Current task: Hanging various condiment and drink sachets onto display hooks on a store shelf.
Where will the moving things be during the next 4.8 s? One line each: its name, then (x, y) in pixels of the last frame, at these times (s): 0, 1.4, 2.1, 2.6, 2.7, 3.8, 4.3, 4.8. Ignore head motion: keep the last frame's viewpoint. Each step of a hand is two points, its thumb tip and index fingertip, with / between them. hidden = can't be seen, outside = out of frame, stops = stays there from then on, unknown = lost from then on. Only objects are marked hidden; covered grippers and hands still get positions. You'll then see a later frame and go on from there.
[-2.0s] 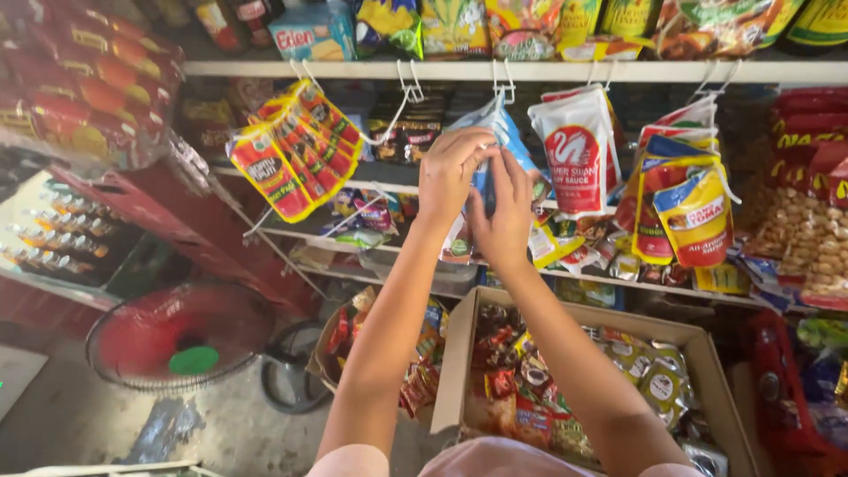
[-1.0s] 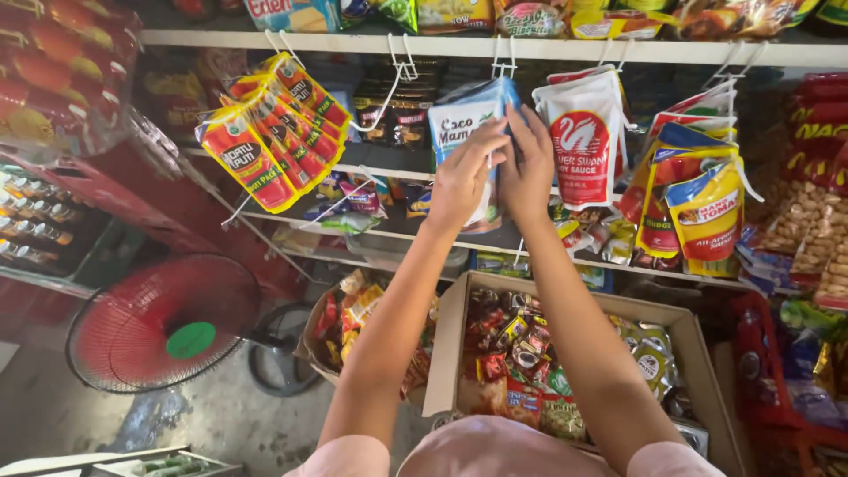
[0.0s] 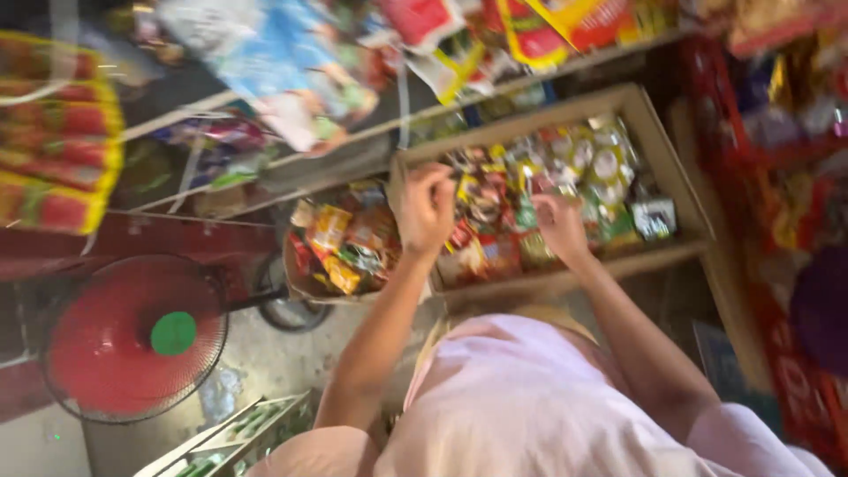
red Nescafe sachet with yellow top: (461, 236) (489, 254) (323, 256) (136, 197) (97, 171) (101, 83) hidden hidden
left hand: (442, 182)/(441, 177) (486, 257)/(481, 258) (331, 264)/(316, 239) (56, 194)/(71, 184) (4, 164)/(25, 155) (32, 52)/(40, 50) (195, 87)/(174, 79) (438, 249)/(441, 242)
right hand: (539, 208)/(534, 200) (506, 255)/(505, 253) (327, 244)/(325, 240) (91, 172)/(86, 165) (41, 138)/(34, 130) (110, 73)/(76, 59) (259, 144)/(230, 116) (442, 255)/(441, 240)

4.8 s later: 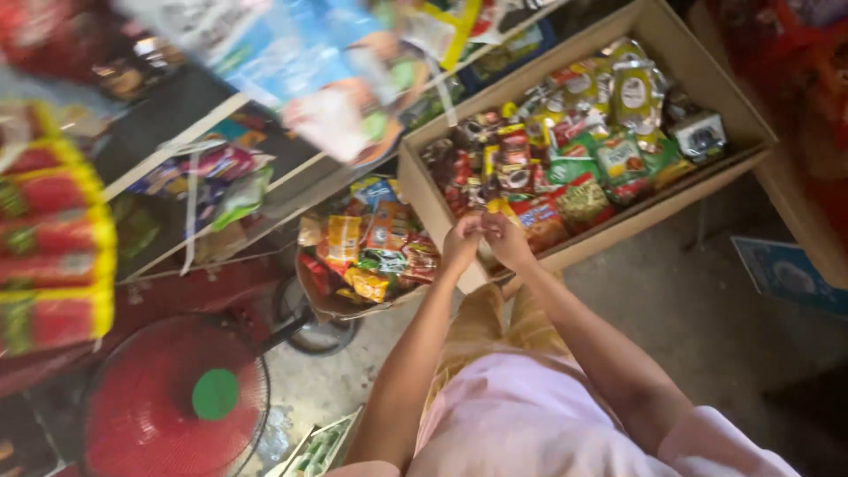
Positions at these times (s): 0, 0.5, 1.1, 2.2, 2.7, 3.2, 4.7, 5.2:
brown Great Taste coffee sachet: hidden (511, 180) (528, 186) (56, 251) outside outside (38, 90) (38, 90)
left hand: (481, 226)/(482, 217) (506, 189)/(498, 174) (522, 188)/(513, 187) outside outside outside (428, 217)/(427, 211) (509, 220)/(508, 209)
right hand: (486, 232)/(481, 215) (540, 212)/(537, 209) (551, 198)/(550, 191) outside outside outside (436, 232)/(429, 229) (526, 215)/(526, 208)

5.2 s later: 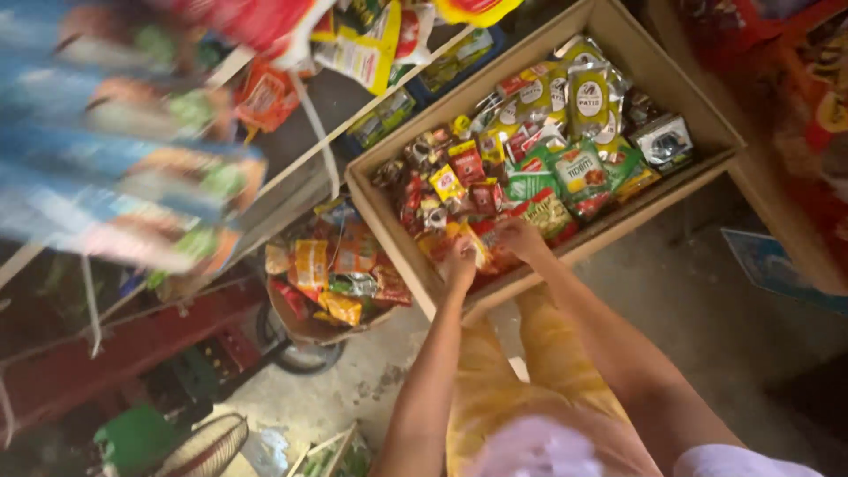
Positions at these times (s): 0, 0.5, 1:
red coffee sachet with yellow top: (486, 197) (479, 202) (465, 266)
left hand: (474, 243)/(472, 232) (484, 231)/(477, 220) (461, 261)/(445, 250)
right hand: (493, 235)/(492, 227) (487, 207)/(494, 202) (481, 258)/(480, 248)

